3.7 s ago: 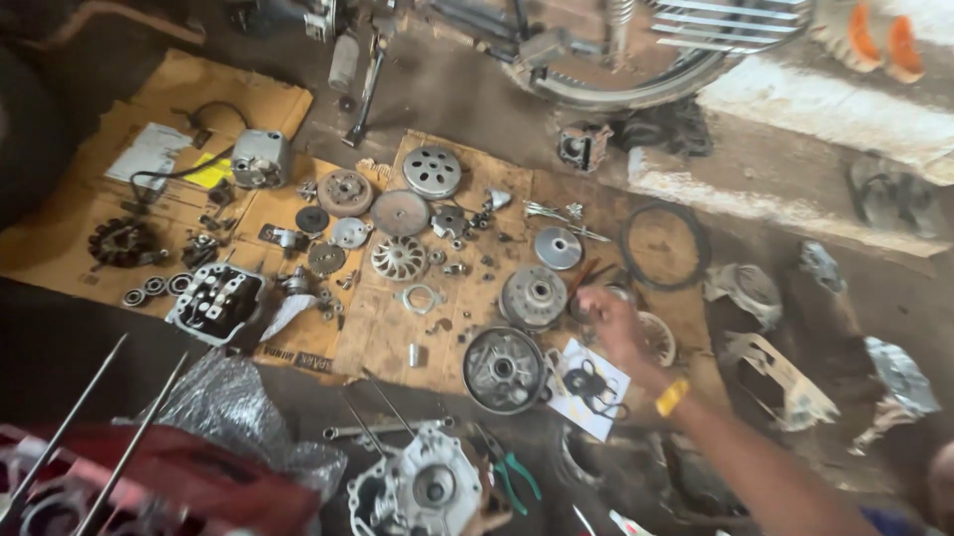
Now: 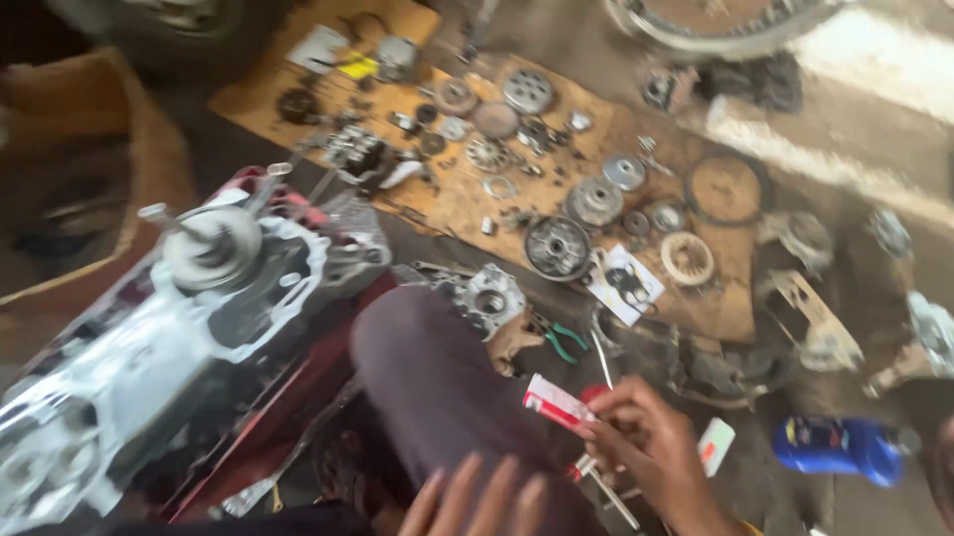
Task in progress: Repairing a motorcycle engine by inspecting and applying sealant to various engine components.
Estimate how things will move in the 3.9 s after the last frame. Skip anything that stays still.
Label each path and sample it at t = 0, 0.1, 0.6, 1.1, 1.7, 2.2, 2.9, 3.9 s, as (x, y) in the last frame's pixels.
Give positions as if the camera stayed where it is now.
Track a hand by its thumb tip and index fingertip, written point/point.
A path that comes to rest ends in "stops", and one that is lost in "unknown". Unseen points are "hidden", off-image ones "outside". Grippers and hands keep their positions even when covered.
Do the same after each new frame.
small red and white sealant tube: (559, 405) (587, 429) (449, 488) (442, 492) (433, 501) (416, 506) (402, 492) outside
left hand: (541, 473)/(545, 450) (538, 494)/(544, 443) outside outside outside outside outside outside
right hand: (587, 427)/(595, 415) (594, 460)/(597, 444) (450, 494)/(465, 501) (428, 522)/(435, 506) outside/(415, 531) outside (393, 512)/(404, 511) outside/(521, 525)

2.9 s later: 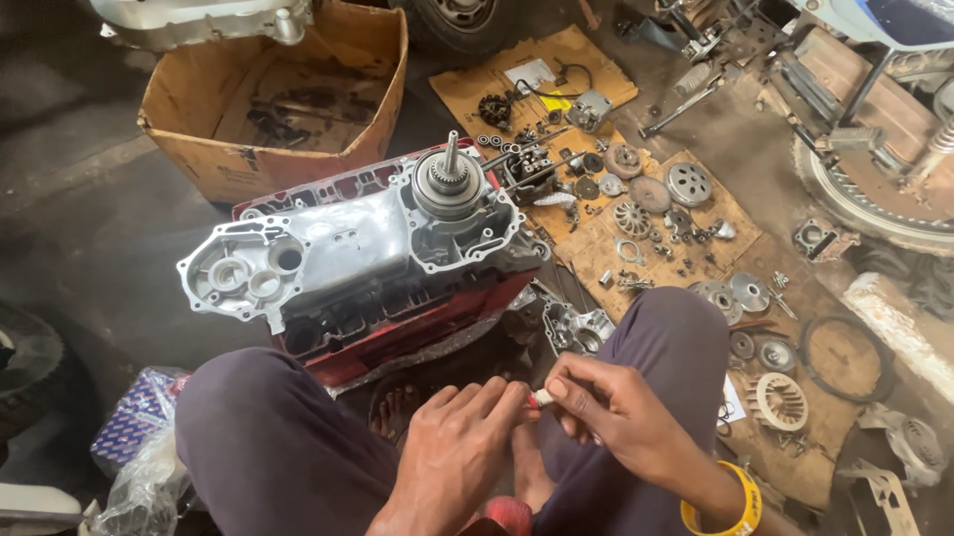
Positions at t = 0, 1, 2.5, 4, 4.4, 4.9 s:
small red and white sealant tube: (534, 399) (508, 401) (521, 218) (526, 160) stops
left hand: (514, 421)/(515, 400) (519, 412)/(526, 382) (530, 217)/(527, 202) (573, 346)/(571, 335) (561, 346)/(565, 335) (558, 348)/(560, 339)
right hand: (557, 390)/(553, 401) (623, 496)/(614, 475) (535, 244)/(526, 229) (528, 167)/(515, 158) stops

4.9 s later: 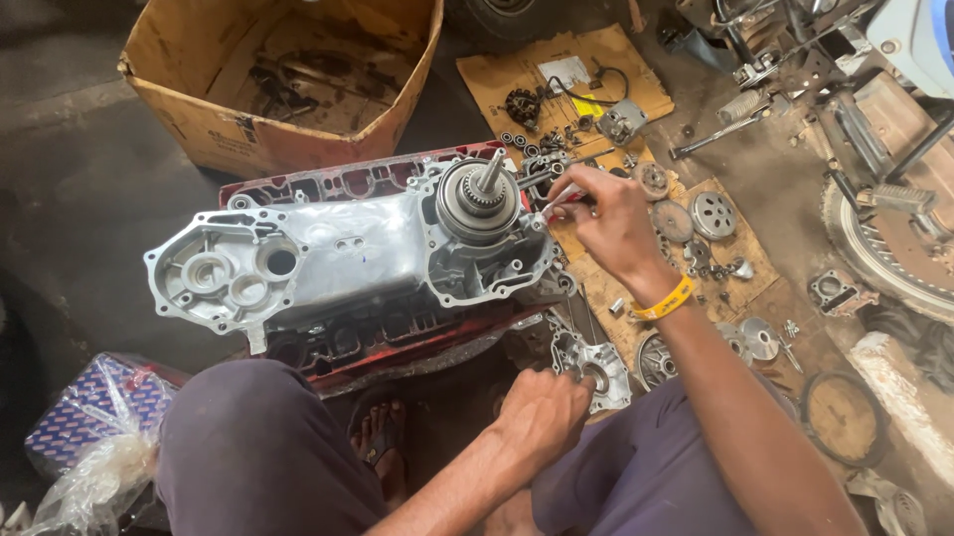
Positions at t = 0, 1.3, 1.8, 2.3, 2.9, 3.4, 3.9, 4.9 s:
small red and white sealant tube: (566, 198) (567, 217) (565, 226) (566, 243) (558, 257) (561, 248) (560, 261) (540, 271)
right hand: (572, 201)/(556, 193) (576, 220)/(555, 212) (584, 231)/(559, 220) (578, 246)/(554, 238) (563, 259)/(548, 251) (565, 249)/(551, 243) (560, 263)/(549, 258) (541, 267)/(531, 264)

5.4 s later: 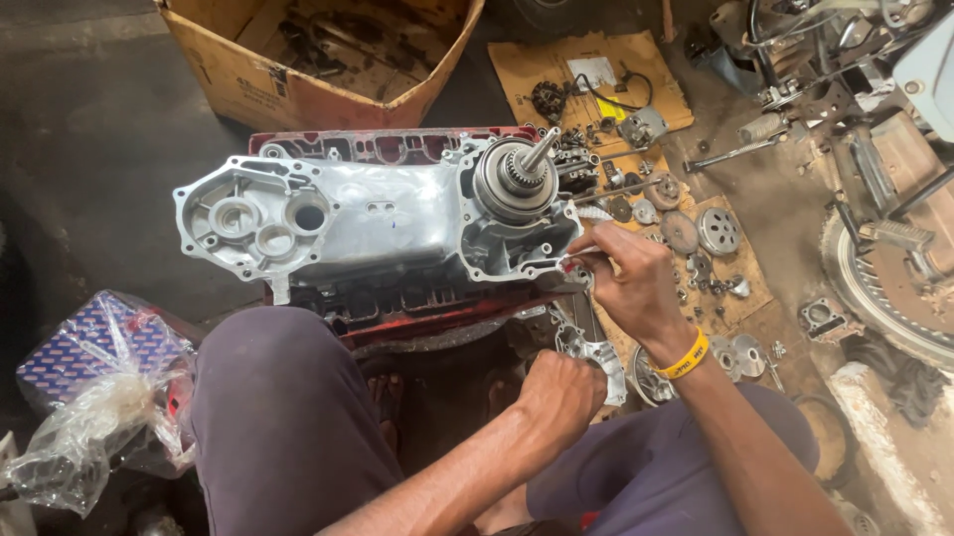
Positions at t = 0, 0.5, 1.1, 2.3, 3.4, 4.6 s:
small red and white sealant tube: (580, 255) (565, 258) (577, 246) (549, 268) (502, 265) (479, 236)
left hand: (578, 399)/(583, 393) (579, 396)/(581, 393) (577, 398)/(578, 394) (571, 404)/(571, 403) (562, 411)/(564, 404) (555, 416)/(557, 404)
right hand: (586, 253)/(577, 248) (566, 259)/(557, 254) (571, 250)/(565, 241) (550, 274)/(525, 263) (500, 268)/(481, 260) (470, 239)/(461, 232)

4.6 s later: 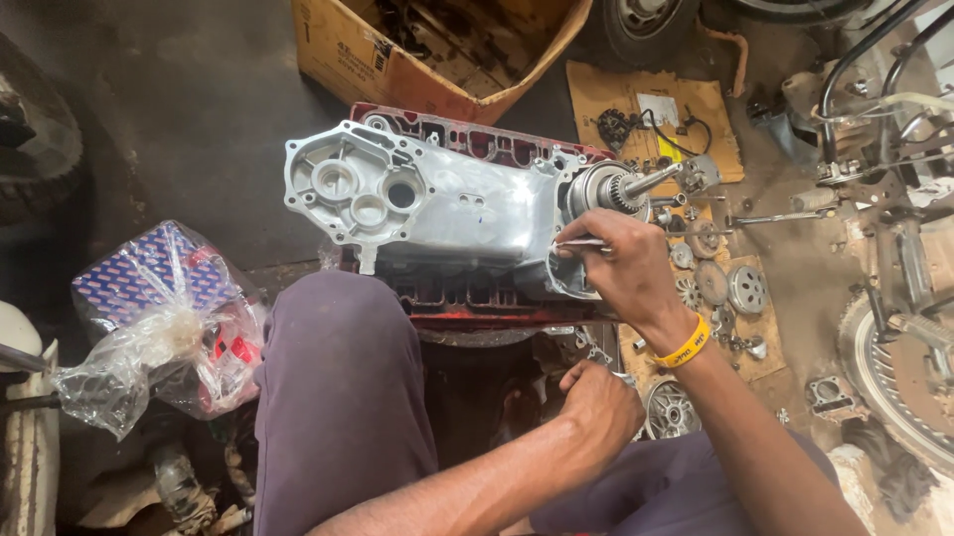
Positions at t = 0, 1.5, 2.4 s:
small red and white sealant tube: (583, 244) (578, 212) (581, 206)
right hand: (572, 244)/(566, 237) (569, 216)/(564, 208) (575, 210)/(568, 206)

